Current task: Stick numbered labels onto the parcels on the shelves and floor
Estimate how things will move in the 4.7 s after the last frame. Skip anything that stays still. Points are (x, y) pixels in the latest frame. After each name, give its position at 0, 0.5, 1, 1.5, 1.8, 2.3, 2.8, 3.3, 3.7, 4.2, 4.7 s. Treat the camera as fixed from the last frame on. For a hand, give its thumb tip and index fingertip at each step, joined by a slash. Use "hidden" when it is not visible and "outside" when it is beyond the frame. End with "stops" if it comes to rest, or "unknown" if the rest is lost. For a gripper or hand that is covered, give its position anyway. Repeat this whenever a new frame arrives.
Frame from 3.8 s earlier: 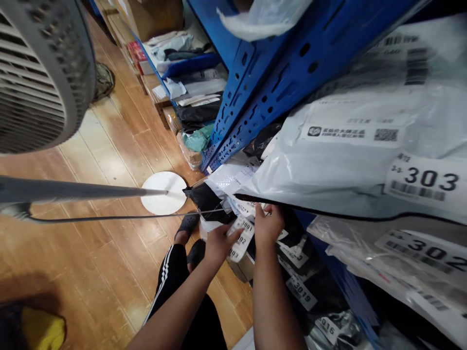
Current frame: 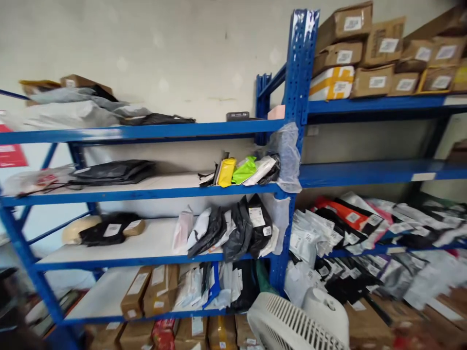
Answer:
strip of white numbered labels: hidden hidden hidden (242, 236) (244, 242) (245, 231) (245, 239) (233, 236) (233, 239) (236, 238) hidden
white label 3002: hidden hidden hidden (243, 238) (244, 242) (244, 242) (245, 241) (236, 229) (233, 230) (235, 228) (242, 229)

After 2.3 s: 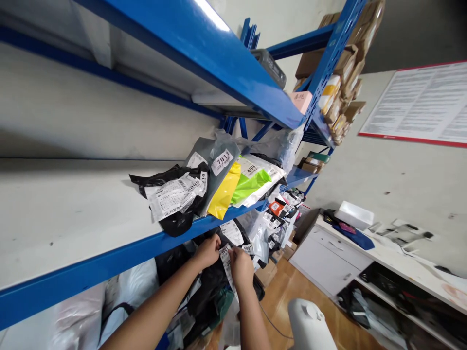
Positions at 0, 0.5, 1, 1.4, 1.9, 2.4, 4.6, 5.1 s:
strip of white numbered labels: (228, 269) (231, 282) (228, 301) (221, 299) (222, 292) hidden hidden (200, 301)
white label 3002: (236, 292) (232, 286) (226, 281) (216, 279) (215, 271) (218, 263) stops
left hand: (215, 251)/(221, 246) (224, 248)/(224, 244) (229, 284)/(230, 280) (218, 282)/(223, 279) (215, 270)/(220, 272) unknown
right hand: (232, 250)/(229, 254) (233, 250)/(233, 256) (233, 279)/(237, 294) (221, 278)/(219, 276) (219, 264)/(216, 268) (223, 255)/(219, 257) (197, 276)/(193, 279) (197, 277)/(193, 275)

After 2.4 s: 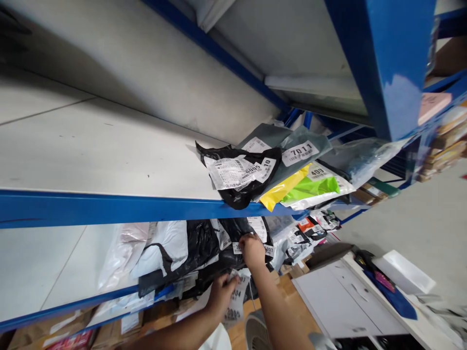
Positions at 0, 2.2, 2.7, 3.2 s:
strip of white numbered labels: hidden hidden (213, 271) (213, 286)
right hand: (244, 243)/(240, 243) (217, 249)/(214, 251) (216, 251)/(213, 248) (221, 250)/(212, 242)

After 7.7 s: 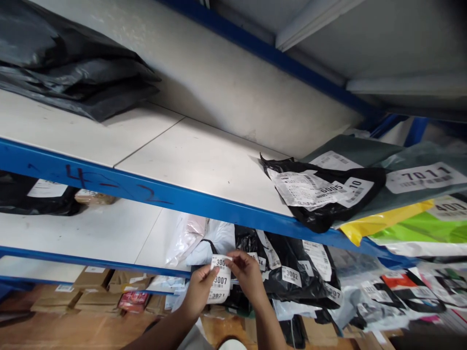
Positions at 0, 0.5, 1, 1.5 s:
strip of white numbered labels: (220, 280) (220, 282) (192, 292) (170, 257)
white label 3006: (221, 262) (217, 252) (224, 245) (218, 246)
left hand: (221, 266)/(223, 272) (222, 258)/(222, 264) (184, 277)/(182, 290) (168, 233)/(172, 244)
right hand: (226, 258)/(227, 259) (227, 246)/(224, 248) (218, 242)/(219, 231) (176, 230)/(175, 236)

